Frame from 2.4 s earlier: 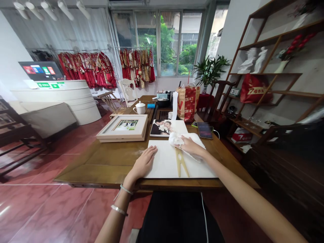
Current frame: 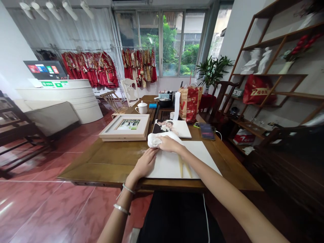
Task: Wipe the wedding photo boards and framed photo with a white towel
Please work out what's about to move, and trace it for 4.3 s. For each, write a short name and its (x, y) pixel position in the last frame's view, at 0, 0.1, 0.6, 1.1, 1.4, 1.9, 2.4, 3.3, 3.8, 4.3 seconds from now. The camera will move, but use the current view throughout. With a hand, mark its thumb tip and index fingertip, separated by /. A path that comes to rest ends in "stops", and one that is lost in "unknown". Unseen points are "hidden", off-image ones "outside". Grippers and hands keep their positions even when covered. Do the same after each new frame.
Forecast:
white towel: (164, 140) (167, 140) (197, 149) (205, 164) (199, 143) (219, 180) (195, 143) (193, 144) (185, 160) (181, 147)
right hand: (160, 145)/(154, 141) (163, 146)/(157, 141) (197, 163)/(181, 149) (207, 178)/(188, 161) (201, 153)/(186, 142) (235, 203)/(201, 181) (193, 149)/(187, 140) (187, 147)/(183, 141) (184, 180)/(168, 160) (177, 157)/(170, 147)

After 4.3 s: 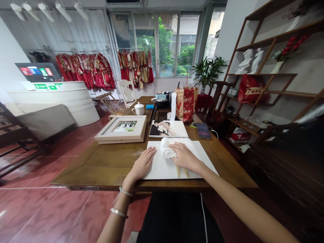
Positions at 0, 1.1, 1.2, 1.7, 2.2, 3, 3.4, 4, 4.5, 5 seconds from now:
white towel: (177, 147) (172, 145) (168, 141) (169, 142) (180, 152) (189, 145) (194, 176) (195, 142) (213, 184) (194, 144)
right hand: (174, 158)/(167, 148) (168, 152)/(163, 151) (162, 147)/(160, 147) (164, 150)/(159, 148) (180, 169)/(166, 155) (185, 153)/(177, 143) (208, 202)/(176, 180) (194, 151)/(184, 141) (231, 211)/(196, 187) (196, 153)/(184, 143)

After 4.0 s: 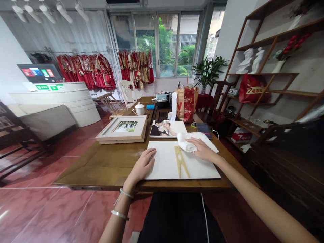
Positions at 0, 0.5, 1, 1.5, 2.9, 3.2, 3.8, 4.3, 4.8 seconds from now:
white towel: (196, 142) (214, 184) (195, 144) (203, 175) (192, 148) (182, 141) (187, 170) (177, 149) (180, 173)
right hand: (195, 152)/(185, 141) (233, 212)/(198, 188) (197, 153)/(185, 143) (213, 197)/(185, 174) (189, 157)/(180, 147) (177, 148)/(170, 142) (190, 192)/(170, 171) (168, 161)/(163, 148) (184, 192)/(166, 175)

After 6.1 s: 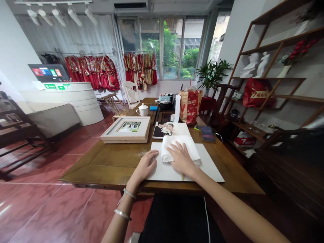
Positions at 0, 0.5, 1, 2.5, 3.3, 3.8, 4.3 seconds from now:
white towel: (180, 149) (184, 177) (185, 147) (216, 163) (236, 171) stops
large dark bridal photo board with white back: (183, 163) (183, 163) (183, 163) (187, 159) (161, 158) (197, 134) (209, 168)
left hand: (155, 160)/(160, 154) (155, 160)/(161, 154) (155, 160)/(161, 154) (158, 158)/(153, 147) unknown
right hand: (173, 161)/(167, 149) (188, 203)/(167, 182) (182, 157)/(173, 145) (221, 183)/(200, 162) (166, 196)/(164, 160) (190, 157)/(188, 147) (226, 171)/(225, 161)

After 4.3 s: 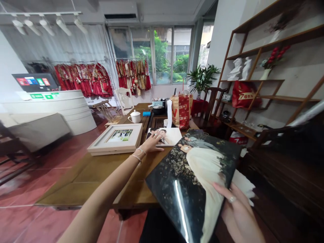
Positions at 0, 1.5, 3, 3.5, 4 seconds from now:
large dark bridal photo board with white back: (195, 181) (186, 181) (166, 137) (168, 141) (184, 142)
small white wedding couple photo board: (167, 137) (166, 134) (164, 122) (167, 131) (166, 134)
left hand: (162, 148)/(164, 136) (156, 135)/(166, 137) (151, 126)/(156, 124) (157, 133)/(161, 131) (161, 139)/(166, 135)
right hand: (215, 181)/(214, 168) (198, 188)/(204, 175) (165, 139)/(165, 140) (167, 141)/(165, 142) (168, 139)/(170, 137)

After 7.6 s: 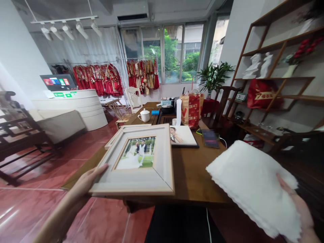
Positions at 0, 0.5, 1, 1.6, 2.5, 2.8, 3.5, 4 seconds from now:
white towel: (256, 186) (230, 177) (221, 171) (219, 166) (227, 163) (219, 161) (202, 156) (209, 182)
white framed garden wedding photo: (137, 155) (172, 172) (180, 172) (181, 171) stops
left hand: (113, 165)/(111, 171) (146, 180)/(143, 184) unknown
right hand: (268, 177)/(254, 176) (247, 178)/(229, 172) (236, 171)/(225, 163) (236, 164)/(223, 158) (248, 165)/(238, 157) unknown

